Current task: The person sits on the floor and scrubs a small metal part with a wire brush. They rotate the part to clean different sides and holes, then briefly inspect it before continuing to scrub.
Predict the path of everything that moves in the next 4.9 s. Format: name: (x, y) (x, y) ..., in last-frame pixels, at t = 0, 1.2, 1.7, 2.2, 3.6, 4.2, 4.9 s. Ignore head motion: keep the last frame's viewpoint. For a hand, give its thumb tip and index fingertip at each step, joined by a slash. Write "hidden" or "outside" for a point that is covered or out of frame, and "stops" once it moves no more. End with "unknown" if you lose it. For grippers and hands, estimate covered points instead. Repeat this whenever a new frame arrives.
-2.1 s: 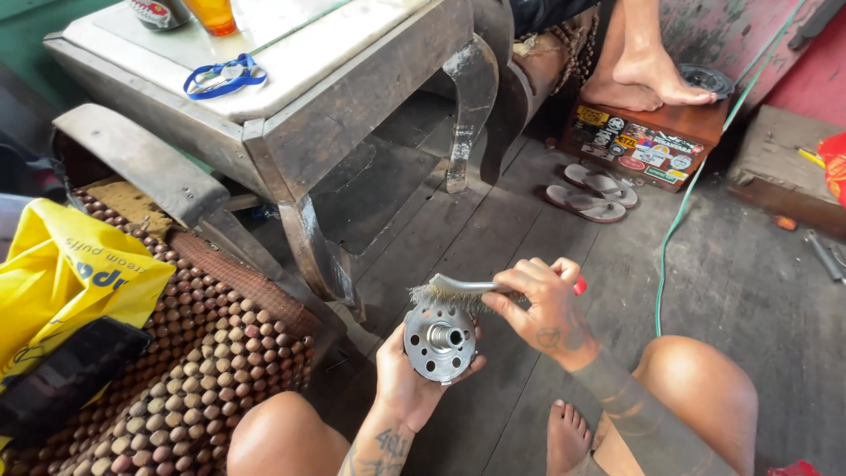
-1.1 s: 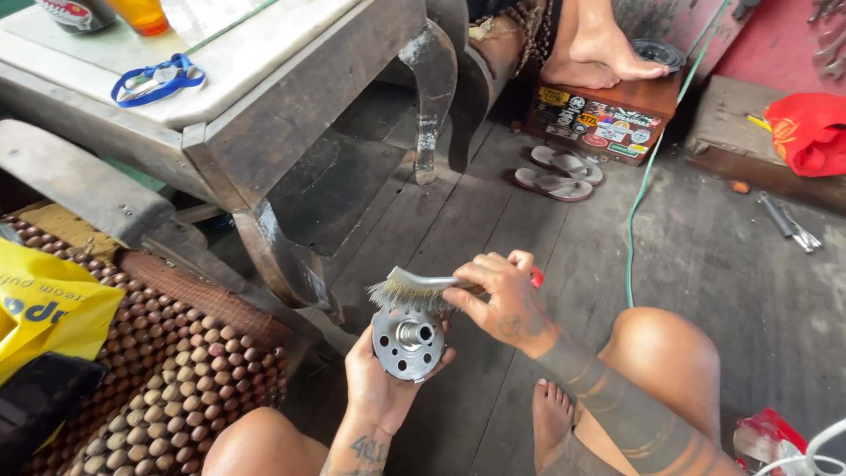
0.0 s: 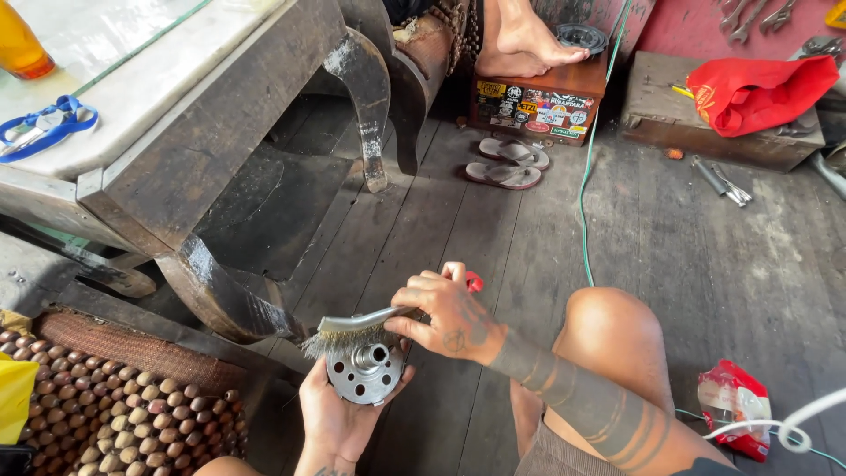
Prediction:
wire brush with red-tipped handle: (374, 320) (376, 313) (378, 315) (385, 310) stops

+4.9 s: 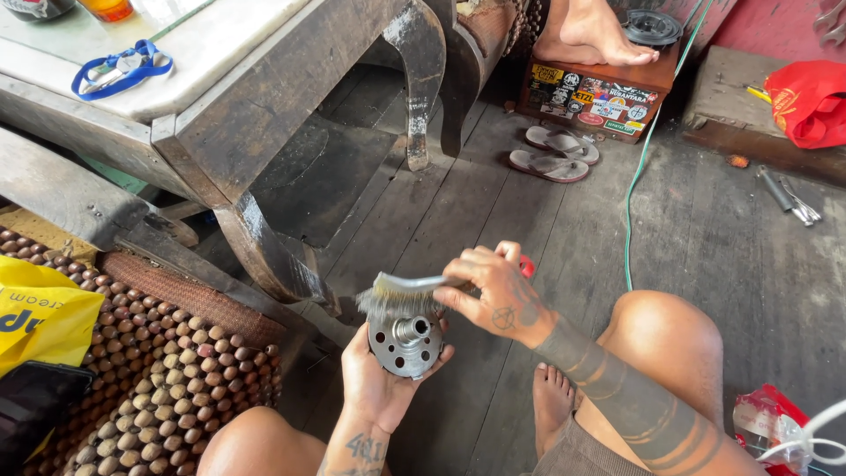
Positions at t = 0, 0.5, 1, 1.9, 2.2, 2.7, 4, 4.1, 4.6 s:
wire brush with red-tipped handle: (426, 284) (429, 280) (427, 280) (423, 287) (421, 291) (423, 289) (422, 280) (413, 294) (411, 295)

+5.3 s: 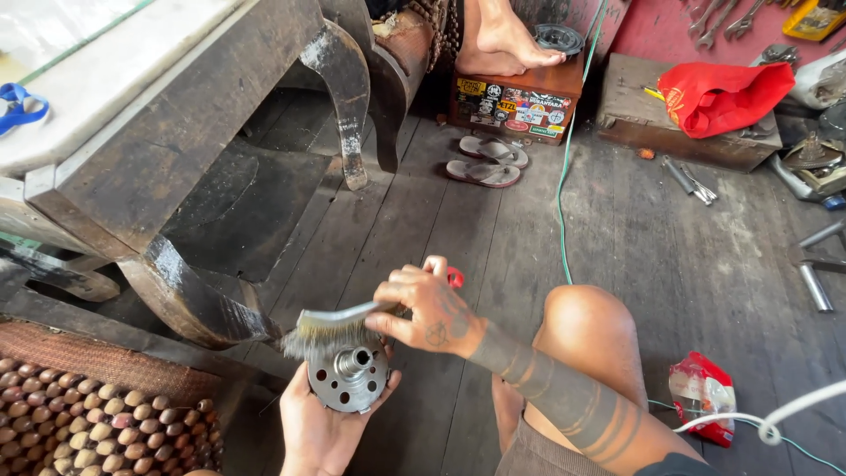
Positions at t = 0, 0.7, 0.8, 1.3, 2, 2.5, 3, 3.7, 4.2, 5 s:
wire brush with red-tipped handle: (354, 313) (361, 297) (353, 323) (356, 320) (362, 301) (361, 298) (363, 299) (361, 319) stops

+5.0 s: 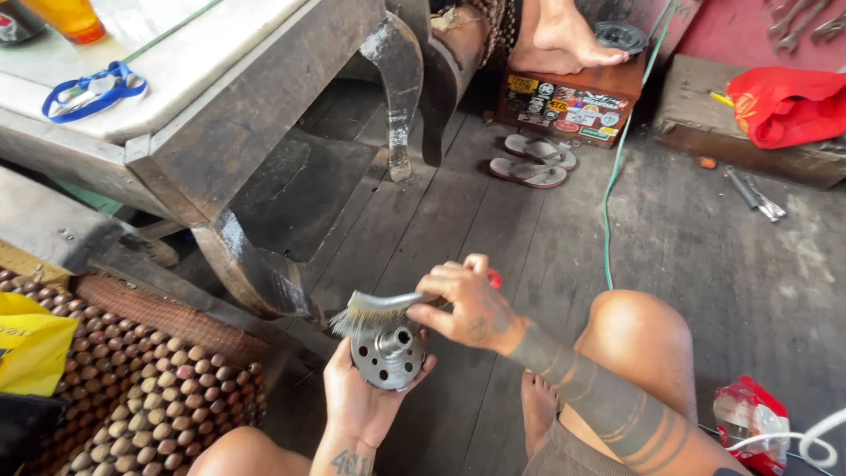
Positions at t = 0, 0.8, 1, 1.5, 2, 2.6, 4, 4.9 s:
right hand: (409, 310)/(428, 311) (411, 306)/(431, 308) (414, 293)/(435, 297) (415, 294)/(434, 297) (413, 300)/(435, 306) (415, 295)/(435, 299) (406, 312)/(427, 314) (408, 302)/(428, 303)

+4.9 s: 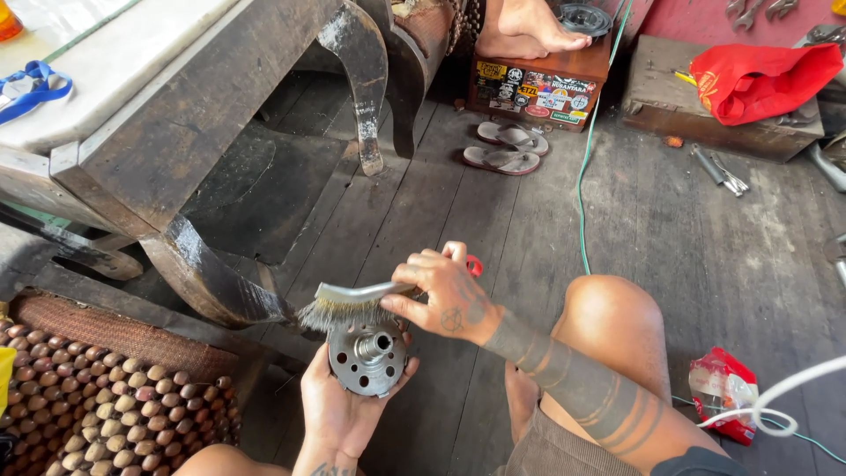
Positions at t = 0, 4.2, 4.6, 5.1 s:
round perforated metal disc with shaft: (366, 356) hidden (381, 366) (368, 369)
wire brush with red-tipped handle: (373, 292) (394, 314) (388, 319) (365, 329)
right hand: (382, 301)/(403, 300) (392, 316)/(414, 306) (393, 309)/(415, 306) (369, 321)/(382, 312)

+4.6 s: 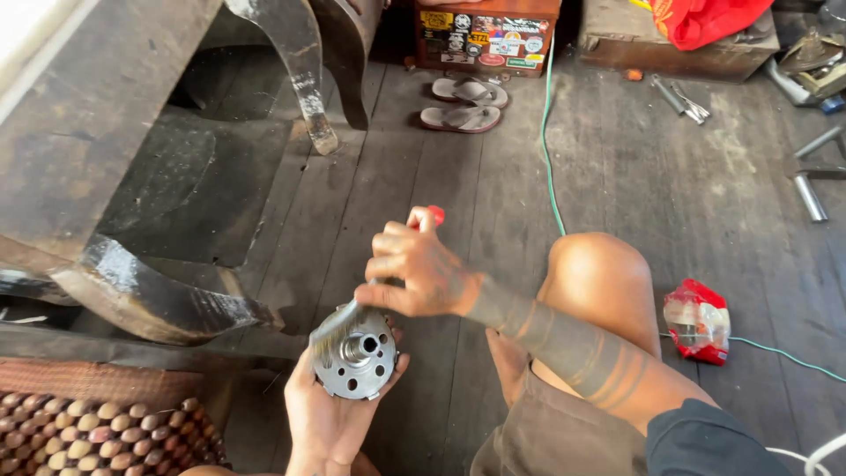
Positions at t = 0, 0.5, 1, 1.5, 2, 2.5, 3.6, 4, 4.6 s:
round perforated metal disc with shaft: (354, 357) (340, 363) (318, 357) (335, 358) (363, 413) (341, 467) outside (150, 467) (359, 274)
wire brush with red-tipped handle: (353, 309) (331, 323) (303, 321) (346, 295) (365, 343) (431, 232) (386, 162) (355, 47) (421, 186)
left hand: (327, 337)/(356, 311) (310, 344)/(338, 316) (283, 338)/(307, 315) (306, 344)/(338, 314) (318, 391)/(371, 352) (251, 471)/(344, 395) outside/(189, 410) (50, 469)/(150, 379) (310, 261)/(357, 217)
right hand: (356, 298)/(381, 291) (332, 316)/(347, 303) (308, 326)/(328, 303) (348, 314)/(377, 286) (371, 365)/(401, 325) (422, 260)/(448, 238) (379, 179)/(406, 159) (339, 71)/(375, 55) (431, 206)/(466, 216)

